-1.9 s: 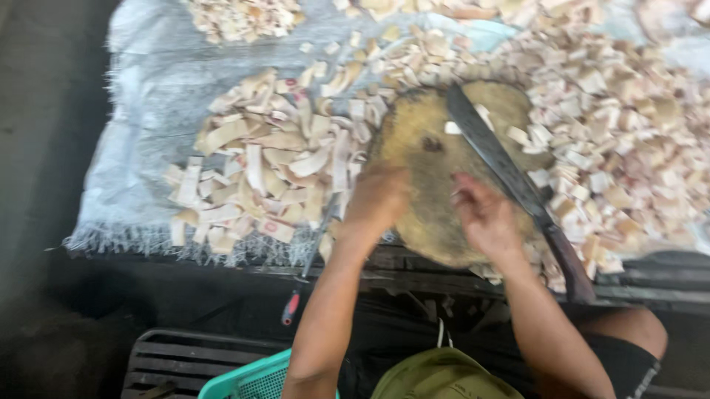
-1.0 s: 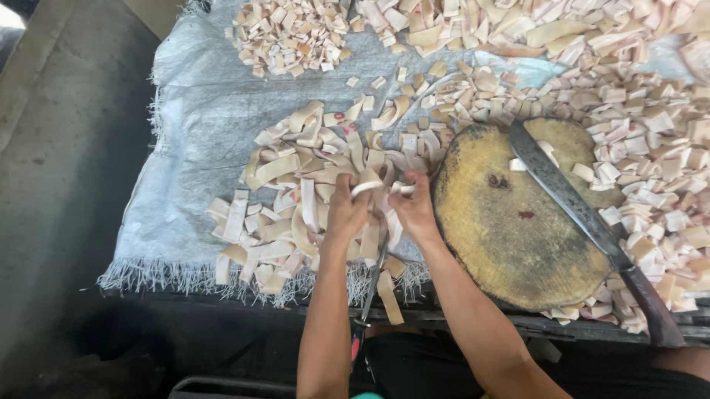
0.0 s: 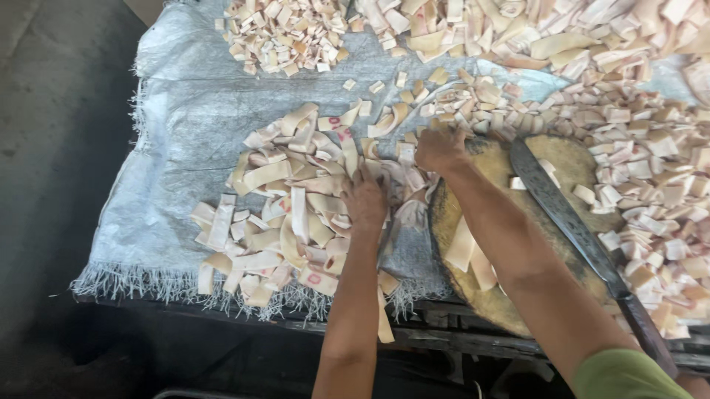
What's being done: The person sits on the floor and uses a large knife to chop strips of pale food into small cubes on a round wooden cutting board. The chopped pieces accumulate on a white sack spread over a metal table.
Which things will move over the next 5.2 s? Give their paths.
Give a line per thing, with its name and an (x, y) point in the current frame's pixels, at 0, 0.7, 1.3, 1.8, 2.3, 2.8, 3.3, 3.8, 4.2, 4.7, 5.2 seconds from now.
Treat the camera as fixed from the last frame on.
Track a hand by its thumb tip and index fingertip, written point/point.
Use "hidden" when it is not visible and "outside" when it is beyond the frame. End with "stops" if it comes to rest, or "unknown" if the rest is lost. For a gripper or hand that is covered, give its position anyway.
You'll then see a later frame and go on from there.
bunch of pale rind strips: (472, 253) (472, 253) (472, 253) (511, 255) (519, 253) (501, 248) (496, 248) (477, 255) (477, 255) (477, 255) (482, 241)
left hand: (385, 178)/(360, 160) (394, 189)/(378, 181) (376, 165)/(376, 161) (509, 230)/(495, 209) (519, 265)/(502, 224) (400, 227)/(400, 221) (425, 204)/(418, 184) (409, 211)/(398, 201) (361, 212)/(358, 204) (371, 175)/(352, 157) (367, 159)/(353, 151)
right hand: (427, 153)/(431, 146) (401, 175)/(405, 142) (413, 138)/(418, 113) (505, 223)/(507, 205) (430, 216)/(399, 197) (450, 187)/(449, 173) (501, 243)/(483, 207) (406, 139)/(399, 137) (376, 142)/(366, 136) (374, 143)/(372, 127) (494, 204)/(505, 191)

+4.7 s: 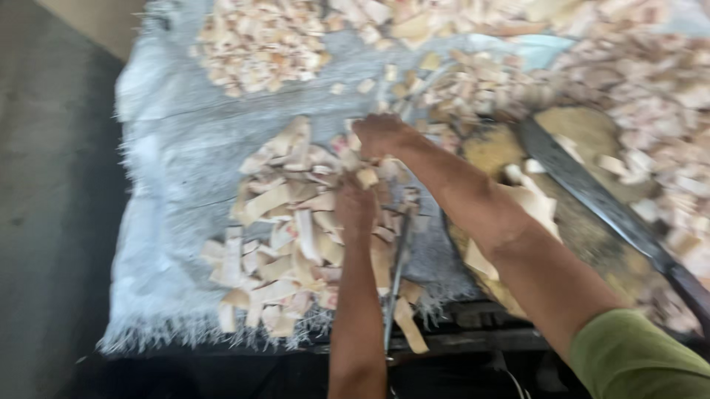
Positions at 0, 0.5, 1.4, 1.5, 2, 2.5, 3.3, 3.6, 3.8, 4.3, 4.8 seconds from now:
large knife with dark handle: (627, 225) (627, 225) (684, 268) (693, 280) outside outside outside outside outside outside outside
bunch of pale rind strips: (516, 222) (503, 248) (517, 247) (540, 257) (614, 288) stops
pale rind strip: hidden hidden hidden hidden (602, 305) (597, 299) (628, 302) (617, 300) (618, 299) (613, 306) hidden
left hand: (370, 187)/(347, 170) (363, 172)/(348, 165) (492, 205)/(483, 182) (512, 212)/(495, 184) (589, 298)/(568, 276) (561, 318)/(568, 291) (587, 324)/(594, 301) (593, 320)/(593, 301) (594, 319)/(596, 300) (574, 308)/(568, 280) (540, 292)/(523, 275)
right hand: (368, 154)/(364, 136) (511, 216)/(522, 197) (646, 285)/(659, 264) (658, 299)/(655, 278) (684, 351)/(696, 327) (691, 370)/(701, 325) (698, 397)/(704, 350) outside (681, 396)/(686, 354) outside outside

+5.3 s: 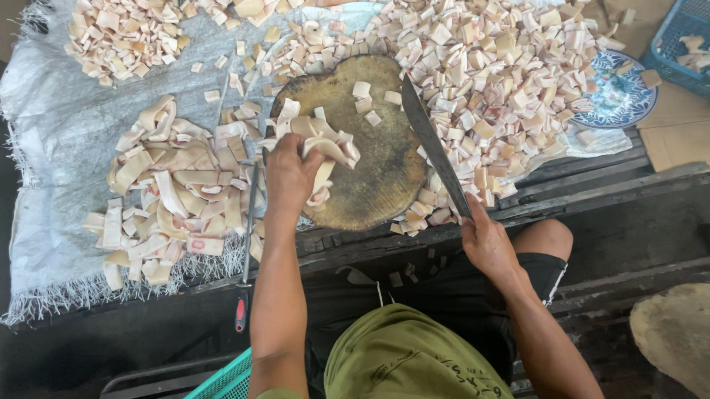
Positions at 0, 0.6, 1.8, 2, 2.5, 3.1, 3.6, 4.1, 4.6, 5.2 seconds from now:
large knife with dark handle: (447, 175) (463, 178) (422, 185) (403, 181) (408, 202) (419, 201) (448, 182) (422, 177) (414, 181) (442, 158)
pale rind strip: hidden (417, 157) (403, 159) (401, 159) (401, 159) (401, 159) (396, 160) (385, 183) (383, 189) (386, 190)
pale rind strip: hidden hidden (395, 188) (386, 189) (371, 198) (323, 184) stops
left hand: (316, 149)/(305, 149) (428, 214)/(420, 151) (371, 183)/(369, 179) (363, 184)/(360, 179) (350, 192)/(345, 183) (319, 141)/(318, 128) (383, 188)/(389, 164) (362, 205)/(373, 182) (368, 213)/(364, 196) (367, 217)/(366, 191)
right hand: (467, 222)/(470, 194) (478, 237)/(487, 207) (449, 246)/(451, 212) (438, 236)/(435, 203) (449, 268)/(442, 232) (452, 261)/(452, 227) (466, 239)/(471, 206) (453, 233)/(445, 200) (445, 238)/(443, 205) (465, 233)/(471, 201)

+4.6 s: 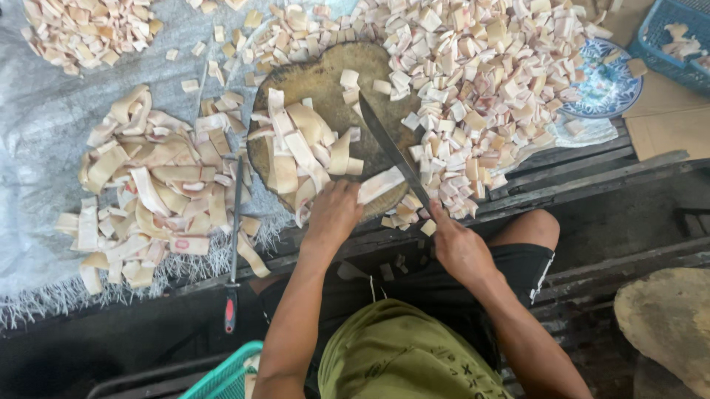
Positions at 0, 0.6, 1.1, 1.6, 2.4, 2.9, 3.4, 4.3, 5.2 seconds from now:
large knife with dark handle: (407, 175) (437, 151) (430, 154) (418, 159) (420, 172) (426, 171) (459, 140) (443, 154) (432, 160)
pale rind strip: hidden hidden hidden hidden (350, 147) (346, 133) (389, 172) (386, 179) (386, 181)
left hand: (360, 208)/(357, 191) (360, 212)/(358, 186) (359, 200)/(371, 184) (369, 187)/(377, 178) (335, 168)/(331, 146) (351, 142)/(352, 123) (354, 200)/(371, 199) (357, 197)/(369, 185) (363, 190)/(376, 177)
right hand: (439, 232)/(436, 199) (460, 227)/(467, 195) (451, 234)/(458, 199) (441, 234)/(445, 199) (445, 242)/(449, 208) (452, 228)/(451, 196) (478, 217)/(489, 188) (464, 228)/(472, 199) (456, 241)/(464, 212)

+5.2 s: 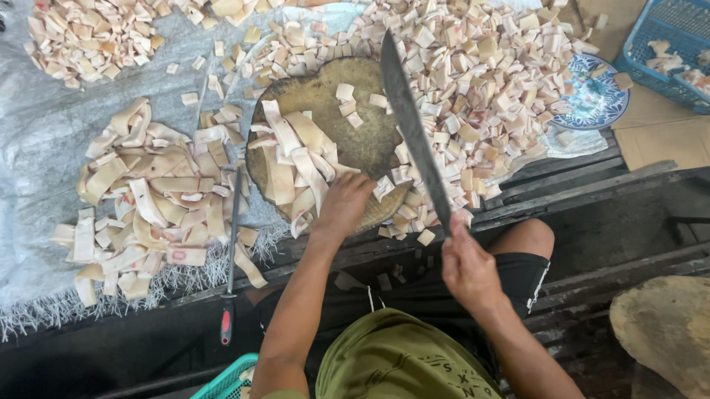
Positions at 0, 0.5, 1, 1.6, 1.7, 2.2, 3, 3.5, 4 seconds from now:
large knife with dark handle: (428, 168) (409, 198) (436, 174) (407, 186) (425, 172) (437, 162) (416, 187) (421, 189) (427, 174)
pale rind strip: (314, 183) (314, 183) (314, 183) (314, 183) (314, 183) (314, 183) (314, 183) (317, 176) (359, 189)
pale rind strip: hidden (342, 156) (381, 145) (381, 196) (380, 196) (384, 194) (377, 197) hidden hidden
left hand: (360, 197)/(372, 185) (340, 159)/(341, 148) (364, 174)/(372, 157) (362, 220)/(363, 204) (364, 217)/(364, 200) (375, 215)/(371, 198) (373, 206)/(362, 188) (339, 203)/(316, 178) (357, 192)/(355, 165)
right hand: (451, 247)/(460, 220) (444, 269)/(446, 231) (460, 228)/(461, 197) (439, 249)/(437, 217) (452, 240)/(457, 210) (456, 238)/(466, 210) (445, 258)/(446, 223) (450, 246)/(450, 215) (454, 224)/(452, 193)

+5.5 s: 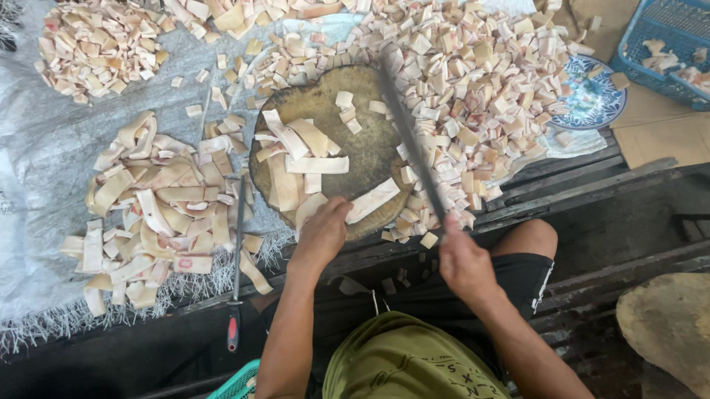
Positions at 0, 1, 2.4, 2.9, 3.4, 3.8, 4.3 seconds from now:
large knife with dark handle: (422, 168) (406, 190) (410, 211) (424, 187) (402, 193) (399, 193) (405, 188)
pale rind strip: (317, 165) (317, 165) (337, 180) (380, 208) (377, 210) (373, 207) (371, 203)
left hand: (344, 222)/(350, 205) (353, 213)/(367, 199) (329, 175)/(330, 165) (384, 202)/(373, 180) (366, 235)/(357, 214) (366, 226)/(360, 208) (370, 216)/(364, 203)
right hand: (445, 245)/(451, 212) (442, 247)/(438, 218) (450, 271)/(447, 235) (449, 238)/(448, 208) (441, 252)/(439, 217) (438, 258)/(433, 225) (441, 248)/(437, 217)

